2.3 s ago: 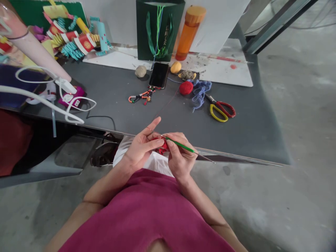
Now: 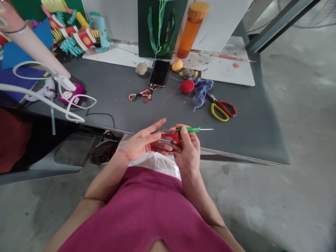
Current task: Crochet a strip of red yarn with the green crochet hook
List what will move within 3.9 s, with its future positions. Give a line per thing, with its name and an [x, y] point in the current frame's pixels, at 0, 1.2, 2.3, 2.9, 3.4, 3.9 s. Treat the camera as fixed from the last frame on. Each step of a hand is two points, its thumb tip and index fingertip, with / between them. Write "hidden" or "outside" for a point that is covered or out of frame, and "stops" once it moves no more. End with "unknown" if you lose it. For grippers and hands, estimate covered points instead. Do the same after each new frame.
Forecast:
green crochet hook: [188, 130] [194, 133] [180, 134] [188, 130] [191, 130] [183, 132]
red crocheted yarn strip: [169, 139] [179, 147] [169, 148] [176, 143] [175, 143] [168, 146]
left hand: [164, 136]/[167, 119] [146, 119]/[154, 114] [108, 133]/[114, 125] [106, 131]/[108, 127] [161, 145]/[171, 129] [109, 118]/[135, 109]
right hand: [183, 126]/[177, 128] [195, 130]/[188, 132] [175, 131]/[168, 133] [184, 127]/[177, 129] [186, 127]/[179, 129] [179, 129]/[171, 131]

